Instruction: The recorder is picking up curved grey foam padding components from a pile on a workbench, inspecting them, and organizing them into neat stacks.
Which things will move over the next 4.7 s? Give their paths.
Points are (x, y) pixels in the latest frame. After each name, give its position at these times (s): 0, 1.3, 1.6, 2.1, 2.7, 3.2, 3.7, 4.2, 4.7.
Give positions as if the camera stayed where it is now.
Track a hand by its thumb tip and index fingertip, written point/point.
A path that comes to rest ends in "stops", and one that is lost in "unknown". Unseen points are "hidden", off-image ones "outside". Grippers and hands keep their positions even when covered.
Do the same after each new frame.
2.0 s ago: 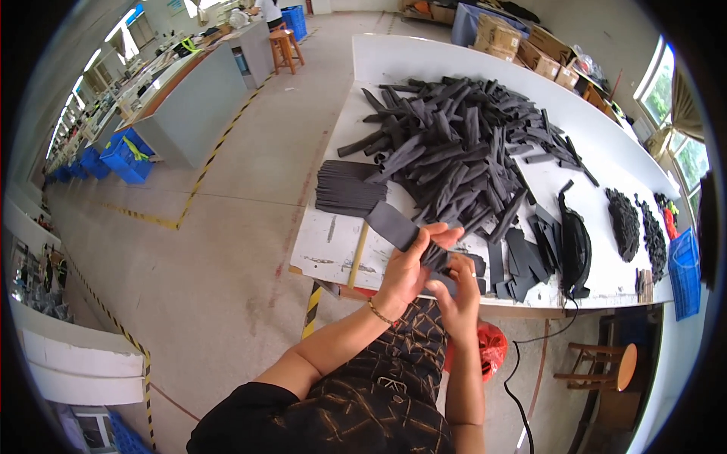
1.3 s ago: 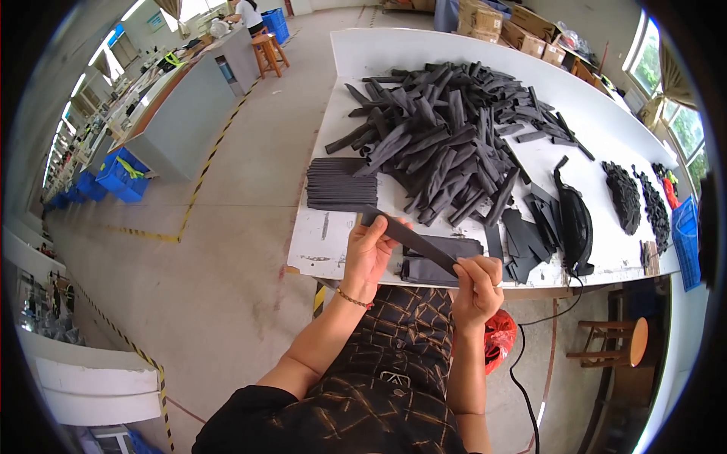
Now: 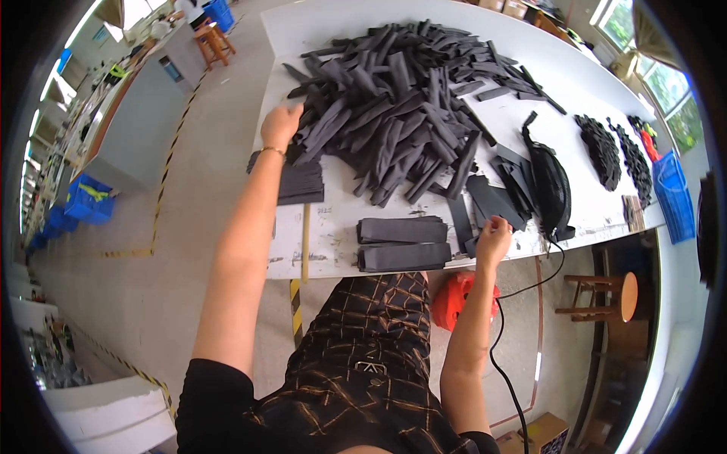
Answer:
grey fabric sleeve: hidden (359, 191) (357, 189) (360, 194) (344, 203) (339, 207) (344, 213) (341, 214) (343, 219)
flat dark foam insert: hidden (438, 220) (406, 238) (399, 232) (392, 248) (387, 249) hidden hidden hidden
left hand: (303, 108)/(291, 118) (366, 205)/(375, 192) (363, 195)/(370, 189) (369, 203)/(375, 194) (383, 219)/(385, 199) (372, 217)/(388, 217) (379, 225)/(397, 224) (365, 219)/(388, 220) (368, 226)/(389, 226)
right hand: (488, 223)/(493, 220) (429, 244)/(444, 246) (417, 258)/(420, 235) (417, 246)/(415, 233) (388, 257)/(401, 230) (391, 265)/(398, 255) (394, 264)/(398, 258) (408, 270)/(410, 269) (406, 268)/(407, 267)

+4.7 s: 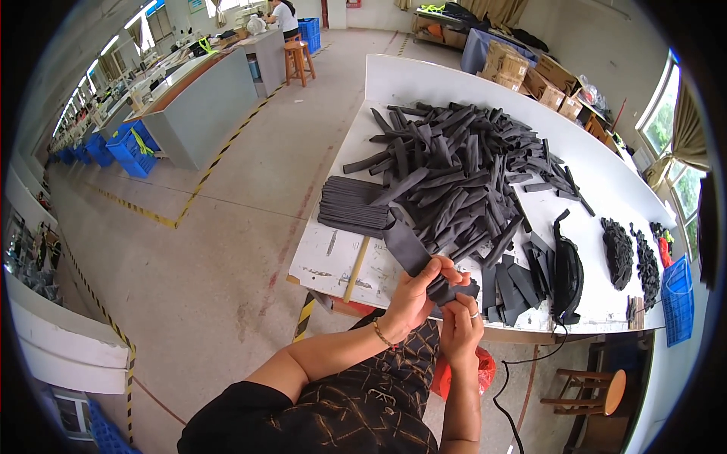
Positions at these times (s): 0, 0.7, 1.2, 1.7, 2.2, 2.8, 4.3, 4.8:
grey fabric sleeve: (411, 252) (435, 259) (439, 273) (451, 274) (447, 278) (431, 282) stops
grey fabric sleeve: hidden hidden (419, 233) (419, 233) (419, 233) (432, 219) (439, 248) (437, 251)
flat dark foam insert: hidden hidden hidden hidden hidden (503, 279) (443, 275) (449, 275)
left hand: (434, 261)/(448, 266) (411, 237)/(437, 233) (394, 246)/(403, 244) (408, 242)/(416, 244) (410, 244)/(403, 248) (401, 219)/(407, 220) (422, 238)/(425, 239) (429, 250)/(431, 244)
right hand: (447, 306)/(450, 304) (454, 291)/(460, 298) (459, 300)/(467, 302) (484, 287)/(480, 290) (479, 284)/(487, 281) (500, 290)/(503, 288) (455, 291)/(456, 277) (457, 289)/(458, 272)

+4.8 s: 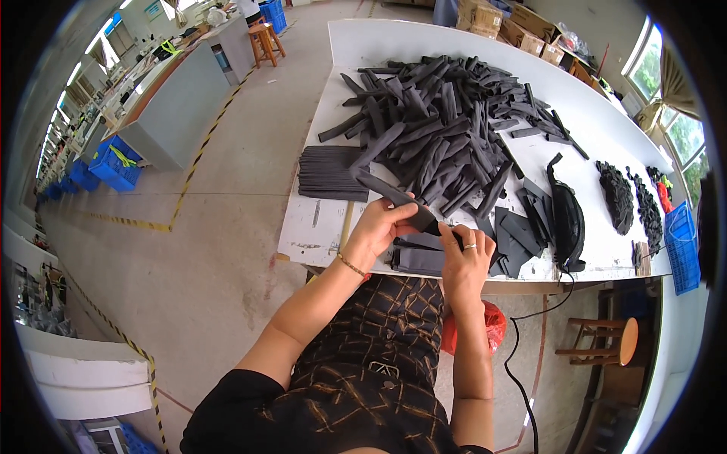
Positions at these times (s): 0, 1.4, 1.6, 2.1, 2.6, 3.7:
grey fabric sleeve: (398, 199) (374, 202) (367, 203) (377, 207) (396, 222) (425, 228)
left hand: (413, 206)/(415, 199) (404, 201)/(423, 201) (406, 215)/(426, 214) (411, 217)/(431, 214) (374, 208)/(379, 204) (388, 210)/(389, 209)
right hand: (448, 244)/(446, 225) (435, 262)/(440, 260) (435, 267)/(440, 264) (432, 261)/(437, 257) (440, 274)/(441, 269) (469, 234)/(465, 236)

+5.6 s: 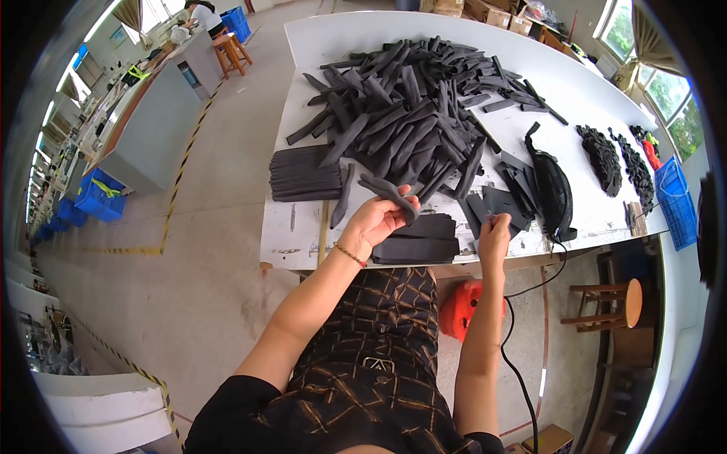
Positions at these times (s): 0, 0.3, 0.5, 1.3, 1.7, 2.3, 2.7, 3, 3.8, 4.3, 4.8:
grey fabric sleeve: (390, 194) (389, 171) (392, 183) (354, 177) (358, 200) (364, 205) (361, 203) (358, 202) (327, 198) (317, 205) (302, 217)
flat dark foam insert: (479, 209) (459, 214) (422, 219) (392, 238) (408, 231) (405, 227) (409, 223) (408, 223) (406, 245) hidden hidden
left hand: (399, 201)/(409, 190) (385, 176)/(408, 187) (405, 195)/(419, 196) (383, 192)/(377, 190) (377, 194)/(380, 195) (381, 197)/(388, 197) (379, 196)/(385, 194) (382, 198)/(389, 194) (401, 210)/(415, 211) (396, 215)/(413, 215) (380, 215)/(401, 210)
right hand: (487, 221)/(494, 221) (441, 229)/(454, 238) (419, 237)/(439, 239) (393, 256)/(399, 228) (411, 251)/(419, 225) (416, 238)/(415, 221) (423, 238)/(422, 221) (423, 236)/(420, 218) (403, 252)/(411, 234) (406, 247)/(408, 244) (410, 256)/(413, 255)

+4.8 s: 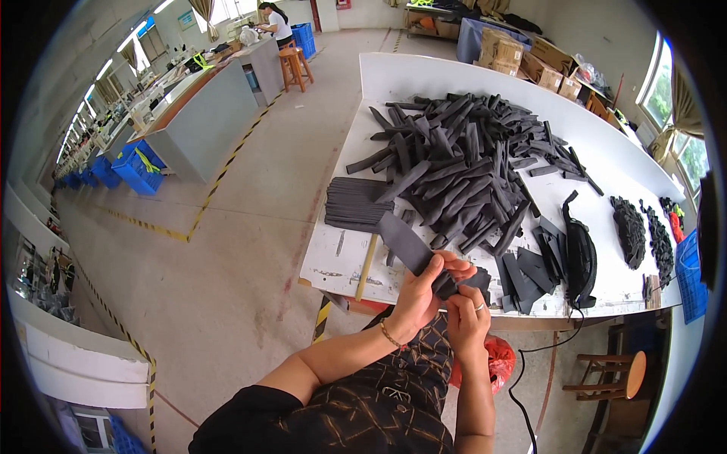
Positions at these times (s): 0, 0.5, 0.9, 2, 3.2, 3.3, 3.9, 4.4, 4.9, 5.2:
grey fabric sleeve: (410, 247) (409, 255) (442, 261) (453, 269) (472, 276) stops
grey fabric sleeve: (404, 221) (404, 221) (404, 221) (404, 221) (423, 238) (439, 238) (436, 260) (417, 251) stops
flat dark foam insert: hidden hidden hidden hidden (532, 266) (527, 261) (443, 291) (449, 286) (443, 271) (441, 267)
left hand: (435, 258)/(452, 257) (435, 260)/(455, 260) (424, 252)/(445, 248) (375, 228)/(374, 234) (426, 237)/(423, 237) (418, 240)/(417, 242) (422, 254)/(431, 254) (411, 244)/(415, 242) (412, 246)/(416, 243) (417, 249)/(421, 248)
right hand: (450, 300)/(454, 299) (444, 302)/(452, 295) (462, 295)/(465, 294) (491, 270)/(490, 272) (522, 280)/(525, 281) (528, 271)/(531, 272) (443, 308)/(458, 303) (455, 302)/(464, 276) (460, 286)/(458, 267) (458, 284)/(455, 265)

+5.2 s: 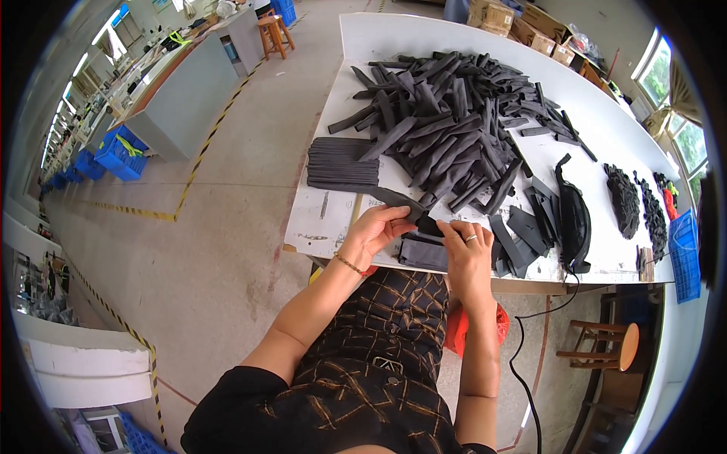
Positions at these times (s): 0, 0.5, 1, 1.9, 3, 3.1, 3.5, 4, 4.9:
grey fabric sleeve: (399, 202) (404, 200) (386, 199) (396, 201) (392, 214) (393, 213) (398, 225) (427, 232) (440, 239)
grey fabric sleeve: (387, 138) (387, 138) (387, 138) (387, 138) (387, 138) (387, 138) (387, 138) (387, 138) (392, 122)
left hand: (404, 207)/(409, 206) (421, 216)/(418, 205) (428, 213)/(441, 214) (423, 211)/(438, 216) (405, 210)/(427, 209) (410, 210)/(435, 210) (400, 207)/(427, 201) (382, 199)/(396, 201) (382, 137)/(383, 142)
right hand: (449, 243)/(445, 223) (454, 240)/(448, 222) (423, 246)/(430, 231) (432, 259)/(435, 254) (431, 259)/(437, 255) (433, 249)/(442, 250) (448, 249)/(452, 250) (469, 241)/(467, 243) (506, 244)/(506, 245)

